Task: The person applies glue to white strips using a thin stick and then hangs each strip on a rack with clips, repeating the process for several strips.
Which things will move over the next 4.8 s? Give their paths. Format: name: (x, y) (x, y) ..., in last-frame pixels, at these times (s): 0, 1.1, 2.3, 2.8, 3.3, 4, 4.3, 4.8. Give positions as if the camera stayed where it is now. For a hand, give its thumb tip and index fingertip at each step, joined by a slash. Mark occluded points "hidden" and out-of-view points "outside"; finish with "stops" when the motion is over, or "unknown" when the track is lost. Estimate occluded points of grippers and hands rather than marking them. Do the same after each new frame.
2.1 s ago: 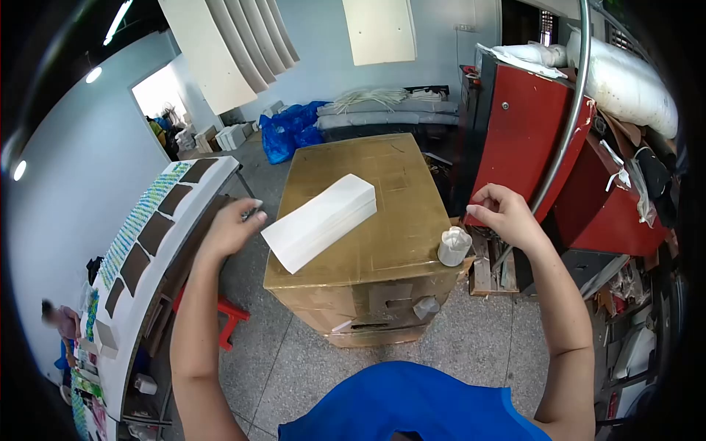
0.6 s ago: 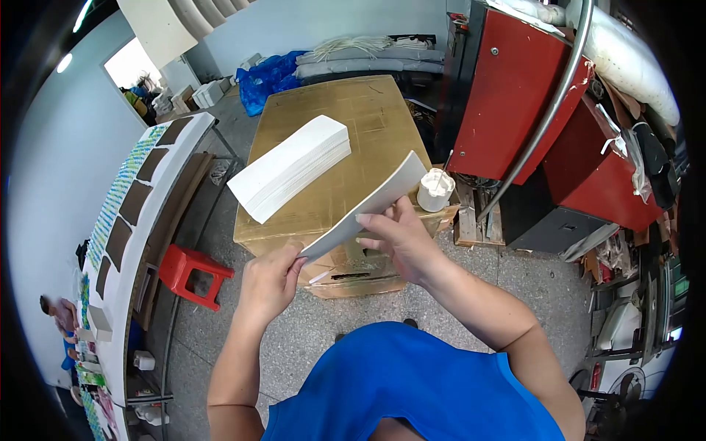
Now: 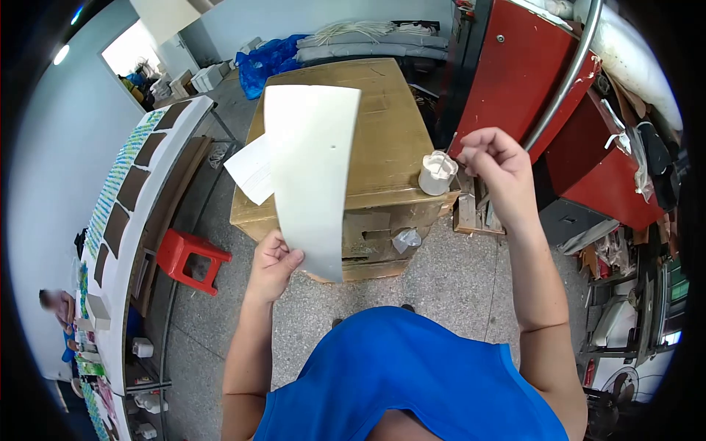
white strip: (311, 176) (277, 202) (308, 198) stops
thin glue stick: hidden (437, 163) (396, 104) (390, 106) (387, 111) (385, 116) (384, 114) (369, 149)
left hand: (304, 252)/(305, 238) (320, 254)/(317, 240) (330, 256)/(327, 241) stops
right hand: (471, 149)/(464, 143) (444, 161)/(450, 161) (513, 90)/(507, 90) (505, 89)/(501, 92) (498, 95)/(492, 98) (494, 98)/(491, 104) (493, 98)/(490, 104) (475, 113)/(475, 120)

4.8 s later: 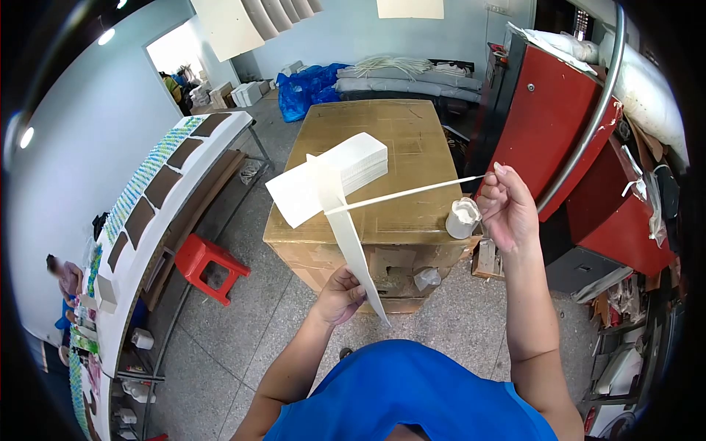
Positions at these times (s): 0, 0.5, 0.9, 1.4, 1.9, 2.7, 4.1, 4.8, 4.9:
white strip: (343, 232) (343, 221) (334, 210) (343, 217) (348, 224) (350, 219) (303, 253) (322, 248) (334, 242)
thin glue stick: (408, 192) (380, 281) (369, 318) (446, 195) (443, 155) (395, 239) (475, 207) (493, 182) (513, 164)
left hand: (362, 286)/(360, 273) (363, 279)/(361, 264) (358, 265)/(357, 251) (359, 273)/(358, 262) (360, 281)/(360, 271) (363, 280)/(363, 267) (236, 245)/(225, 231) (276, 227)/(276, 207) (290, 217)/(292, 197)
right hand: (503, 167)/(503, 174) (454, 233)/(459, 238) (432, 271)/(437, 275) (544, 188)/(540, 187) (543, 157)/(539, 155) (487, 200)/(495, 213) (483, 193)/(496, 199) (507, 149)/(521, 155) (541, 123)/(551, 131)

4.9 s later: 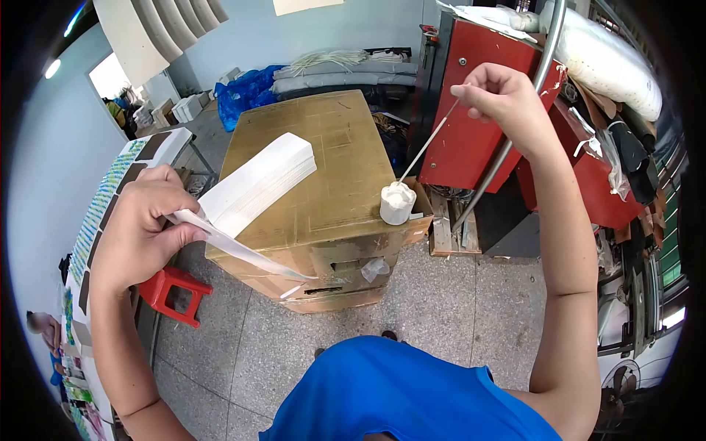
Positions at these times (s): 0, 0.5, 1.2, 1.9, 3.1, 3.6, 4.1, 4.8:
white strip: (243, 252) (274, 249) (279, 259) (285, 260) (250, 232) (249, 231) (236, 236) (221, 245)
thin glue stick: (430, 139) (370, 150) (344, 158) (331, 222) (434, 159) (399, 187) (399, 184) (405, 179)
left hand: (198, 235)/(194, 216) (247, 224)/(249, 210) (251, 236)/(252, 223) (247, 236)/(249, 222) (187, 208)/(178, 188) (204, 191)/(193, 174) (196, 196)/(187, 183) (158, 215)/(147, 204)
right hand: (457, 89)/(472, 97) (480, 91)/(476, 99) (448, 91)/(443, 98) (407, 142)/(414, 150) (487, 110)/(498, 125) (400, 172)/(414, 174) (399, 171)/(412, 172) (412, 149)/(427, 153)

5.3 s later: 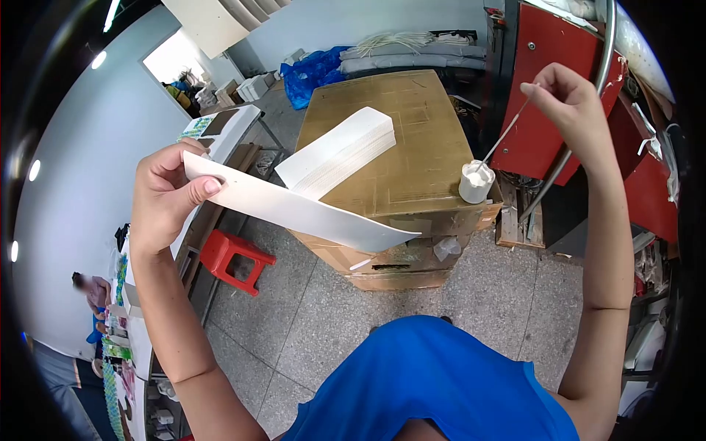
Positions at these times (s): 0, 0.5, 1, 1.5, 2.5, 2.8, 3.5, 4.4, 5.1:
white strip: (292, 212) (317, 211) (324, 205) (313, 207) (289, 215) (301, 216) (350, 184) (187, 12) (174, 1)
thin glue stick: (504, 135) (427, 175) (358, 218) (386, 227) (480, 183) (513, 146) hidden hidden hidden
left hand: (224, 184)/(211, 168) (256, 196)/(242, 189) (267, 199)/(251, 193) (249, 199)/(233, 194) (216, 199)/(198, 194) (246, 188)/(224, 179) (310, 150)/(297, 134) unknown
right hand: (528, 85)/(541, 97) (572, 248)/(573, 238) (481, 292)/(507, 278) (476, 281)/(494, 275) (561, 200)/(565, 208) (545, 105)/(558, 117) (345, 174)/(353, 108) unknown

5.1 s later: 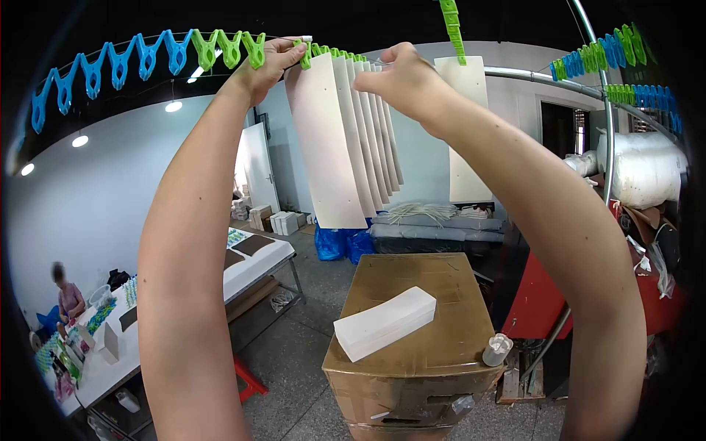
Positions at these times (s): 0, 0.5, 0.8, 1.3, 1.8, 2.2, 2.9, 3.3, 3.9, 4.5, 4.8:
white strip: (324, 143) (323, 163) stops
white strip: (385, 318) (385, 318) (385, 318) (398, 316) (419, 331) (382, 369) (415, 368) (419, 377) (424, 379) (426, 380) (427, 371)
thin glue stick: hidden hidden hidden (507, 331) (500, 339) (504, 336) (516, 301) (494, 307) (494, 310) (492, 320) (464, 390)
left hand: (306, 44)/(308, 43) (279, 52)/(268, 40) (306, 267)/(304, 265) (370, 331)/(365, 311) (376, 369)/(370, 369) (412, 406)/(402, 391) (432, 408)/(430, 395) (433, 418)/(433, 403) (438, 421)/(439, 408) (440, 423)/(442, 408) (442, 413)/(442, 403)
right hand: (362, 87)/(393, 60) (499, 200)/(500, 185) (521, 314)/(526, 311) (511, 322)/(516, 323) (503, 336)/(506, 333) (508, 331)/(510, 328) (578, 267)/(576, 271) (563, 275)/(561, 279) (560, 279)/(559, 285) (555, 287)/(554, 293) (523, 338)/(525, 342)

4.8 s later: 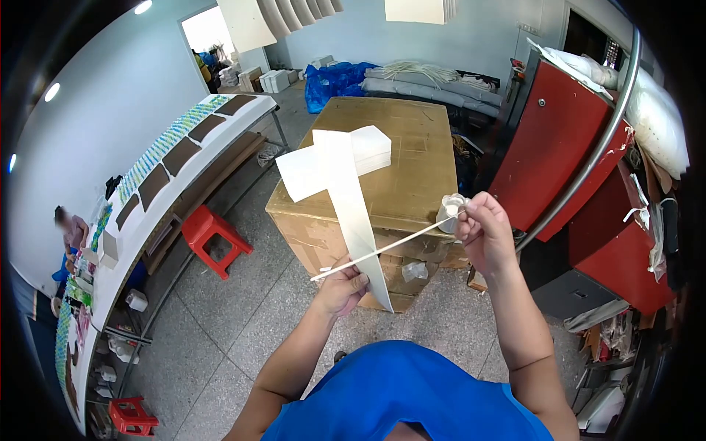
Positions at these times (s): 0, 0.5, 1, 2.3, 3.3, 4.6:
white strip: (352, 215) (347, 193) (350, 195) (352, 270) (361, 241) (409, 185)
thin glue stick: (386, 248) (370, 310) (423, 259) (405, 195) (390, 291) hidden
left hand: (366, 274)/(368, 261) (366, 250)/(367, 234) (350, 256)/(362, 234) (321, 245)/(321, 234) (279, 197)/(271, 185) (364, 136)/(358, 120)
right hand: (472, 201)/(474, 209) (435, 268)/(439, 271) (516, 225)/(517, 233) (497, 148)/(500, 158) (420, 250)/(433, 254) (392, 166)/(406, 101)

